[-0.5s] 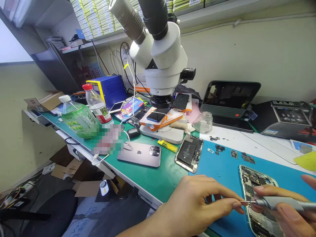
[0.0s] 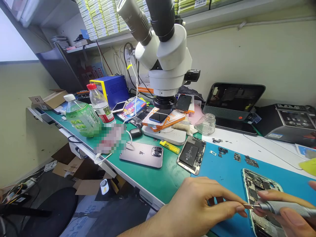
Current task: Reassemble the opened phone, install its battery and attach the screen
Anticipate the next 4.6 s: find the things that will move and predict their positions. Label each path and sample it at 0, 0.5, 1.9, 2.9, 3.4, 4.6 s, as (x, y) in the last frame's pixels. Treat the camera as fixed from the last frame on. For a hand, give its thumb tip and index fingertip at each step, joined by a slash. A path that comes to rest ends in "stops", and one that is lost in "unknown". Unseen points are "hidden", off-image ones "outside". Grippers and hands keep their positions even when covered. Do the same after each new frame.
silver precision screwdriver: hidden (289, 206) (294, 218) outside outside outside
small black and silver speaker module: (230, 198) (230, 198) (230, 198) (234, 205) (236, 208) outside
left hand: (246, 207)/(252, 209) (247, 210)/(252, 211) (241, 220)/(269, 225) outside/(264, 233) (229, 213)/(235, 199) outside

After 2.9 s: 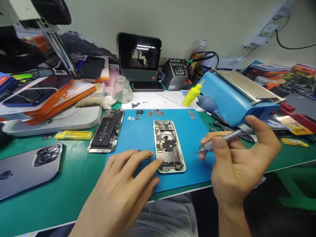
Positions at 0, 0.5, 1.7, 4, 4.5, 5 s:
silver precision screwdriver: (225, 140) (211, 145) (216, 143) hidden hidden (207, 139)
small black and silver speaker module: (142, 155) (145, 155) (179, 166) (173, 163) stops
left hand: (150, 175)/(161, 161) (142, 162)/(146, 147) (173, 164)/(181, 159) (169, 168)/(178, 168) (173, 171)/(179, 168) (173, 172)/(177, 170)
right hand: (210, 138)/(241, 117) (196, 148)/(228, 126) (204, 144)/(231, 123) unknown

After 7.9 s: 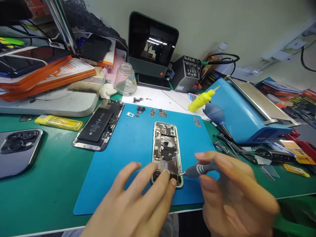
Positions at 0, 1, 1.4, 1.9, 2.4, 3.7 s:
silver precision screwdriver: hidden (193, 141) (196, 175) (198, 174) (196, 174) (193, 166)
left hand: (169, 199)/(176, 182) (176, 202)/(177, 180) (177, 200)/(178, 183) (171, 195)/(178, 184) (167, 192)/(176, 182) (172, 201)/(176, 177)

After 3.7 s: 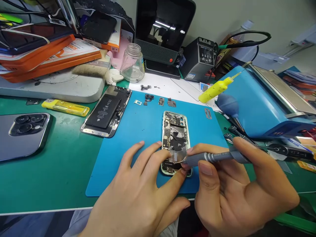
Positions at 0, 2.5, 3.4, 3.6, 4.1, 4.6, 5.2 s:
silver precision screwdriver: (213, 157) (239, 167) (200, 150) (200, 151) (201, 153) (200, 156) (199, 156)
right hand: (196, 157)/(228, 130) (214, 173)/(251, 137) (215, 150)/(237, 110) (213, 151)/(233, 112) (211, 148)/(226, 116) (213, 152)/(228, 119) (214, 152)/(226, 119)

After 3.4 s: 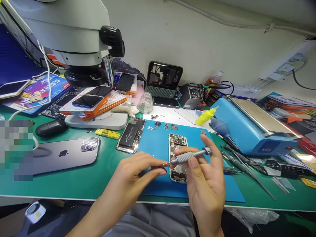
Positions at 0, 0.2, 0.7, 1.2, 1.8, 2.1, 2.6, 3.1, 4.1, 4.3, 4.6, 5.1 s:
left hand: (162, 168)/(171, 166) (163, 170)/(175, 171) (165, 176)/(179, 170) (165, 178)/(178, 174) (165, 180)/(183, 172) (164, 179)/(184, 169) (164, 179)/(183, 170) (167, 181)/(180, 177) (164, 178)/(181, 173) (164, 180)/(179, 175) (162, 181)/(178, 176) (163, 182)/(182, 176)
right hand: (195, 156)/(201, 135) (194, 157)/(201, 136) (195, 156)/(201, 138) (195, 158)/(202, 140) (196, 158)/(202, 140) (197, 159)/(203, 141) (195, 158)/(202, 140) (195, 158)/(200, 141) (194, 157)/(199, 141) stops

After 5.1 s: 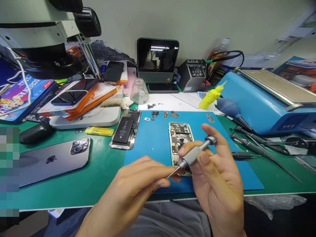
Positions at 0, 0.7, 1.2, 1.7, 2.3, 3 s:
silver precision screwdriver: (194, 155) (225, 165) (213, 167) (210, 165) (214, 168) (220, 171)
left hand: (165, 181)/(186, 173) (160, 170)/(169, 164) (162, 170)/(170, 166) (161, 170)/(170, 163) (147, 155)/(149, 150) (150, 151)/(152, 150)
right hand: (202, 150)/(203, 126) (207, 168)/(232, 146) (206, 174)/(230, 154) (203, 168)/(223, 150) (207, 166)/(225, 154) (214, 169)/(225, 158)

